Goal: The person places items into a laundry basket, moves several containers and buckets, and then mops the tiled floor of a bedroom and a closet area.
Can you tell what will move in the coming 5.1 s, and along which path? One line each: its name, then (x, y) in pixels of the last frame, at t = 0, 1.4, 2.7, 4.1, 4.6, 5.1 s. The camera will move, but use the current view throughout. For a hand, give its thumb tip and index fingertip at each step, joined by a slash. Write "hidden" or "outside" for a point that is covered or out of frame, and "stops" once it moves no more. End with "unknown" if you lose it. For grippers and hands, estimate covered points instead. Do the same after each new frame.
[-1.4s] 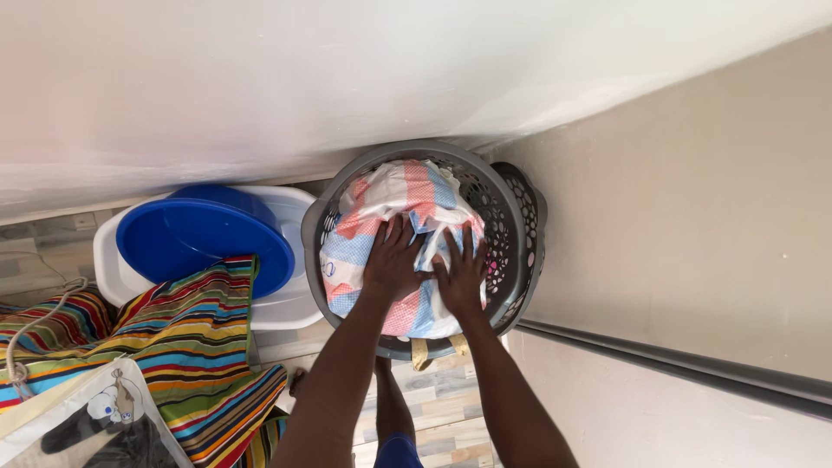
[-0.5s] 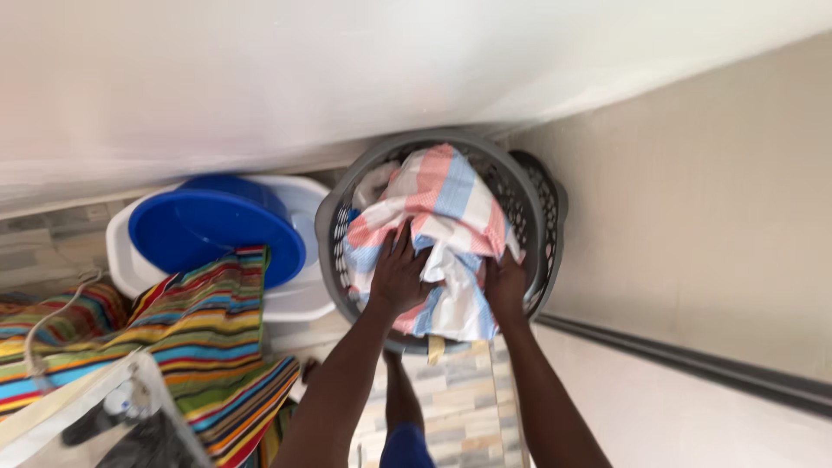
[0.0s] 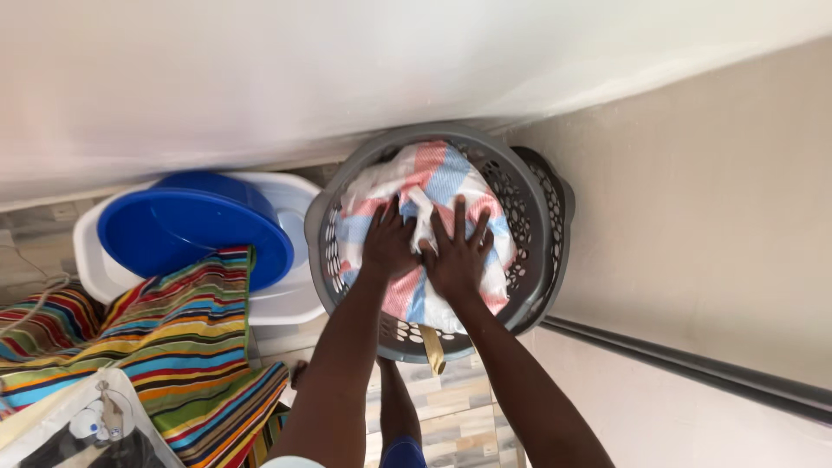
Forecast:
red, white and blue striped woven bag: (426, 231) (413, 312) hidden hidden hidden hidden
clear plastic storage bag with cream trim: (94, 429) (133, 464) (438, 250) (434, 253) hidden hidden
grey perforated basket lid: (556, 218) (556, 218) (556, 218) (569, 249) (436, 282) (437, 262)
left hand: (425, 256)/(416, 215) outside (440, 260)/(422, 222) (436, 345)/(421, 301) (314, 267)/(310, 252) (326, 219)/(307, 216)
right hand: (421, 244)/(436, 213) (281, 453)/(281, 419) (470, 246)/(484, 206) (572, 271)/(588, 269) (332, 389)/(327, 361) (549, 283)/(567, 273)

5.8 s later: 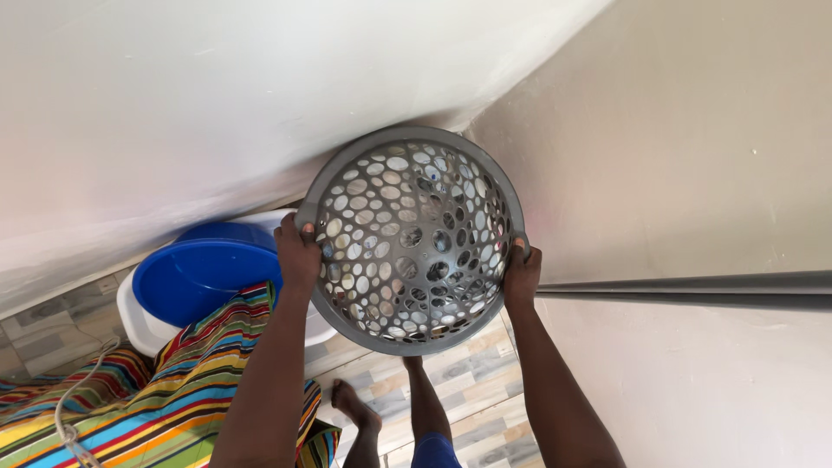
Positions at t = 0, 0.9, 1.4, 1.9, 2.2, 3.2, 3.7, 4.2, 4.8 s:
grey perforated basket lid: (411, 241) (443, 309) (447, 337) (435, 289) (412, 333) (418, 357) (418, 354) (438, 415) outside
grey perforated laundry basket: (411, 247) (437, 313) (442, 342) (437, 307) (413, 335) (410, 319) (416, 352) (424, 362) (434, 449)
pink-yellow and grey cloths: hidden (451, 170) (451, 170) (451, 170) (451, 170) (450, 174) (441, 184) outside hidden
left hand: (309, 226)/(290, 215) (346, 277)/(335, 277) (345, 326)/(339, 323) (334, 291)/(324, 294) (317, 363)/(314, 369) (313, 421)/(316, 425) (318, 414)/(318, 415) outside/(329, 457) outside
right hand: (519, 241)/(518, 251) (542, 318)/(533, 333) (548, 328)/(541, 348) (537, 287)/(532, 305) (500, 275)/(505, 290) (474, 207)/(475, 191) (476, 221)/(474, 221) (668, 253)/(655, 236) outside

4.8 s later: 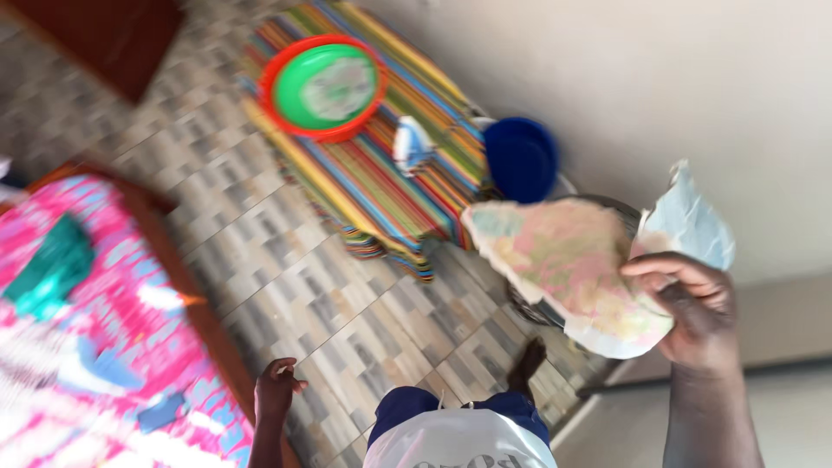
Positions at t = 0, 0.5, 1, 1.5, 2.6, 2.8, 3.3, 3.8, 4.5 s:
pink-yellow and grey cloths: (591, 266) (385, 339) (394, 365) (343, 338) (244, 263) (241, 231) (213, 172) (202, 120) (100, 107)
left hand: (292, 373)/(298, 365) outside/(259, 444) outside (351, 379)/(309, 366) (184, 300)/(184, 293) (157, 257)/(155, 253) (85, 160)/(90, 164) (69, 124)/(69, 115) outside
right hand: (644, 295)/(628, 282) (386, 317)/(376, 301) (351, 325)/(350, 325) (326, 355)/(326, 361) (163, 196)/(153, 202) (176, 157)/(170, 161) (137, 79)/(134, 80) (103, 83)/(104, 90) outside

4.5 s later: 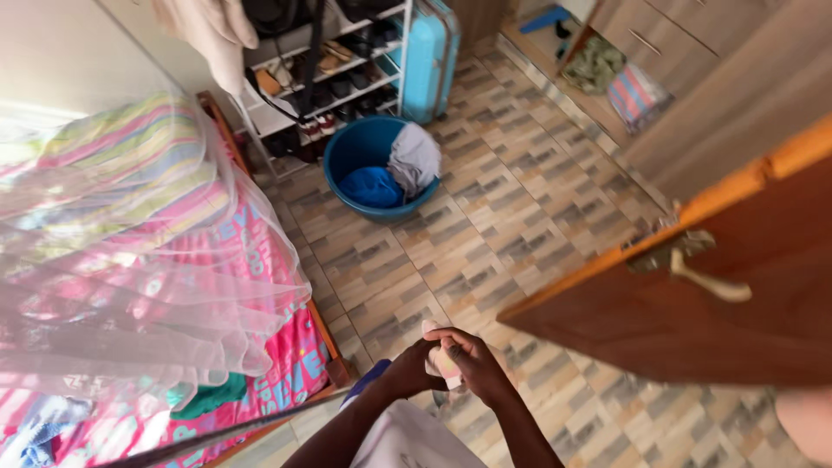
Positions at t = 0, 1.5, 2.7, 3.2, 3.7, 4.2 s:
pink-yellow and grey cloths: (442, 360) (390, 178) stops
left hand: (450, 383)/(445, 343) (370, 182)/(364, 183) (375, 143)/(368, 143) (345, 120)/(337, 119) (322, 151)/(287, 142) (308, 192)/(272, 190)
right hand: (444, 341)/(429, 341) (447, 152)/(443, 154) (467, 107)/(464, 112) (433, 76)/(431, 76) (401, 41)/(391, 26) (304, 49)/(287, 38)

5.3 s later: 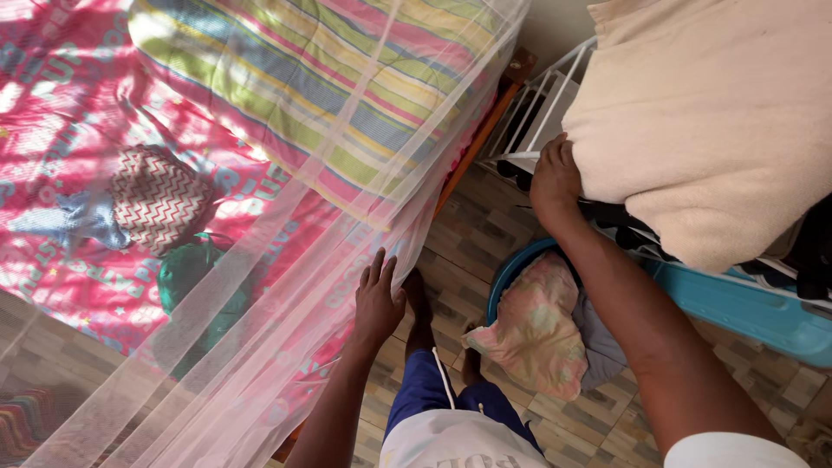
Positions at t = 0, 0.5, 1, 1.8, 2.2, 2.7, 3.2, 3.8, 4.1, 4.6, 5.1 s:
left hand: (400, 294)/(391, 257) (416, 314)/(403, 277) (431, 336)/(417, 299) (360, 367)/(335, 335) outside outside outside outside outside outside outside
right hand: (543, 176)/(552, 153) (544, 178)/(550, 148) (550, 183)/(553, 152) (488, 245)/(473, 225) (360, 345)/(333, 336) outside outside outside outside outside outside

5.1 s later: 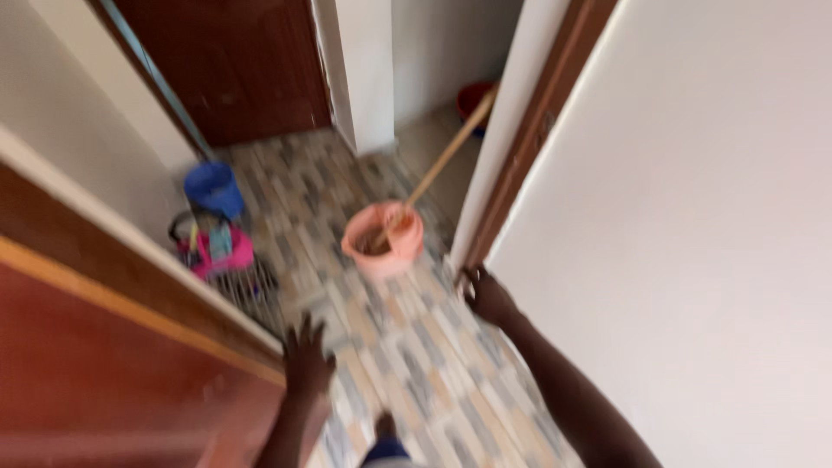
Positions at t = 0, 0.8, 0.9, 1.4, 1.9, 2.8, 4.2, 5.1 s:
mop with wooden handle: (439, 165) (451, 152) (428, 145) (356, 142) (352, 161) (367, 93) (351, 122) (356, 103)
left hand: (332, 356)/(322, 320) (314, 311)/(312, 287) (316, 294)/(311, 269) (329, 150)/(318, 149) (329, 131)/(328, 130) (329, 57)/(327, 59) (321, 53)/(334, 69) (329, 57)/(340, 62)
right hand: (467, 299)/(465, 272) (455, 114)/(455, 124) (430, 107)/(428, 113) (345, 134)/(342, 135) (348, 138)/(341, 138) (365, 86)/(356, 88) (362, 87)/(353, 93) (360, 98)/(356, 95)

